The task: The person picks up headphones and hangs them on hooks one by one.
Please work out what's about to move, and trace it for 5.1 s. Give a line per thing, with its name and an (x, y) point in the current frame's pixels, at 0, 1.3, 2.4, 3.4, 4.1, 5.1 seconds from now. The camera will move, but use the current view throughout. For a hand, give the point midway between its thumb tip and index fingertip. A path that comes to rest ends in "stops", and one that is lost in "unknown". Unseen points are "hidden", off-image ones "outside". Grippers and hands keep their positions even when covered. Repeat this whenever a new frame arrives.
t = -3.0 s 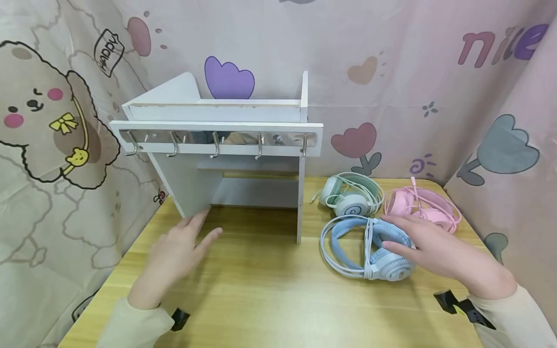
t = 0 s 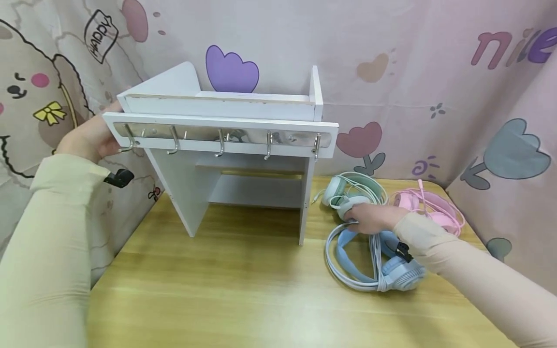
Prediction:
blue headphones: (376, 259) (387, 270) (363, 257) (306, 248) (262, 250) (210, 247)
right hand: (342, 228) (355, 238) (364, 221) (330, 221) (295, 225) (252, 222)

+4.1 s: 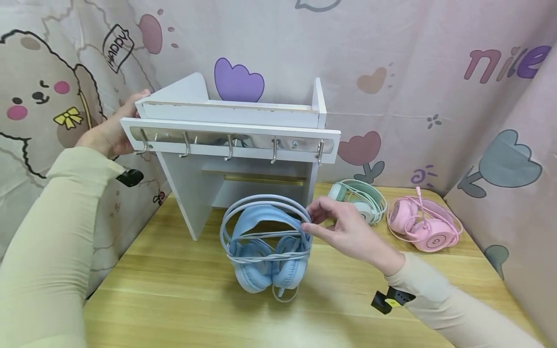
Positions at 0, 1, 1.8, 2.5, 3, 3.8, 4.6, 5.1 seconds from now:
blue headphones: (267, 248) (221, 244) (184, 222) (170, 204) (167, 203) (170, 201) stops
right hand: (298, 225) (259, 221) (221, 204) (204, 190) (200, 187) (201, 189) (226, 201) (275, 209)

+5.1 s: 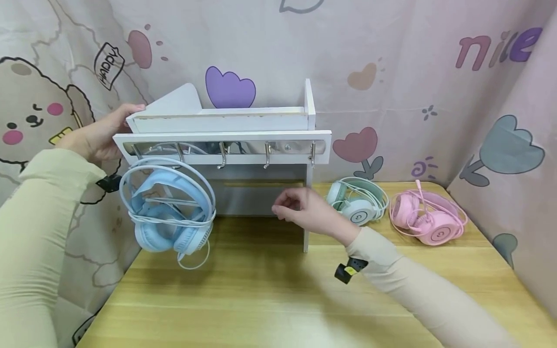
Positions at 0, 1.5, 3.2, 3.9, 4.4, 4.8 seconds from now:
green headphones: (358, 201) (358, 201) (358, 201) (354, 202) (348, 202) (343, 203)
right hand: (268, 213) (353, 167) unknown

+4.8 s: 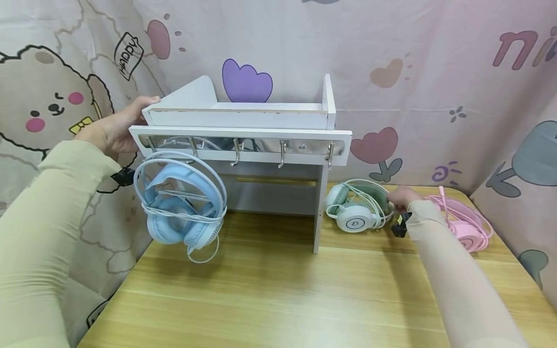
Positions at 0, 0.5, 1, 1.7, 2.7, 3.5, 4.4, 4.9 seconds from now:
green headphones: (359, 206) (356, 205) (356, 204) (356, 203) (357, 204) (371, 209) (372, 236) (343, 249)
right hand: (389, 203) (378, 195) (381, 188) (382, 182) (379, 176) (389, 177) (398, 197) (370, 204)

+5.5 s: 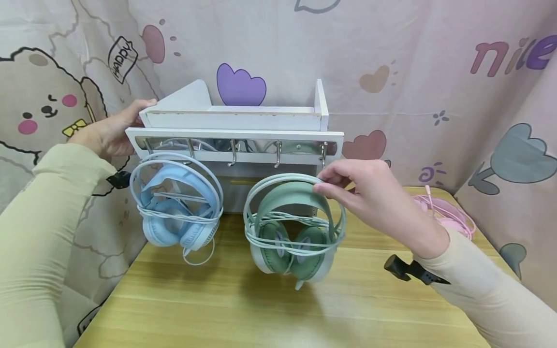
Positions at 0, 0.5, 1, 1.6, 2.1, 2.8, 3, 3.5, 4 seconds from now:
green headphones: (292, 231) (271, 225) (262, 217) (262, 213) (265, 207) stops
right hand: (312, 191) (283, 186) (272, 176) (270, 167) (271, 165) (268, 169) (269, 171) (296, 161) (371, 139)

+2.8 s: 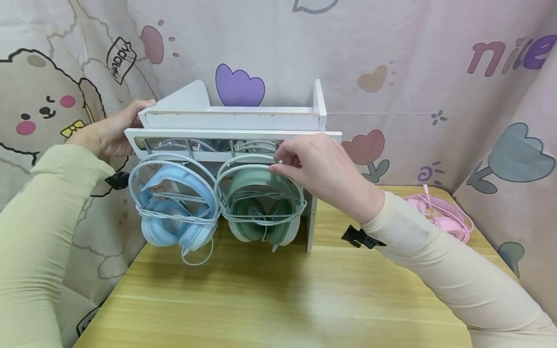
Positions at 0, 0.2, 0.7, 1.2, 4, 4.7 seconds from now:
pink headphones: (439, 218) (439, 218) (439, 218) (439, 218) (431, 216) (417, 209)
right hand: (267, 169) (268, 171) (295, 161) (369, 139) (464, 202) (442, 179)

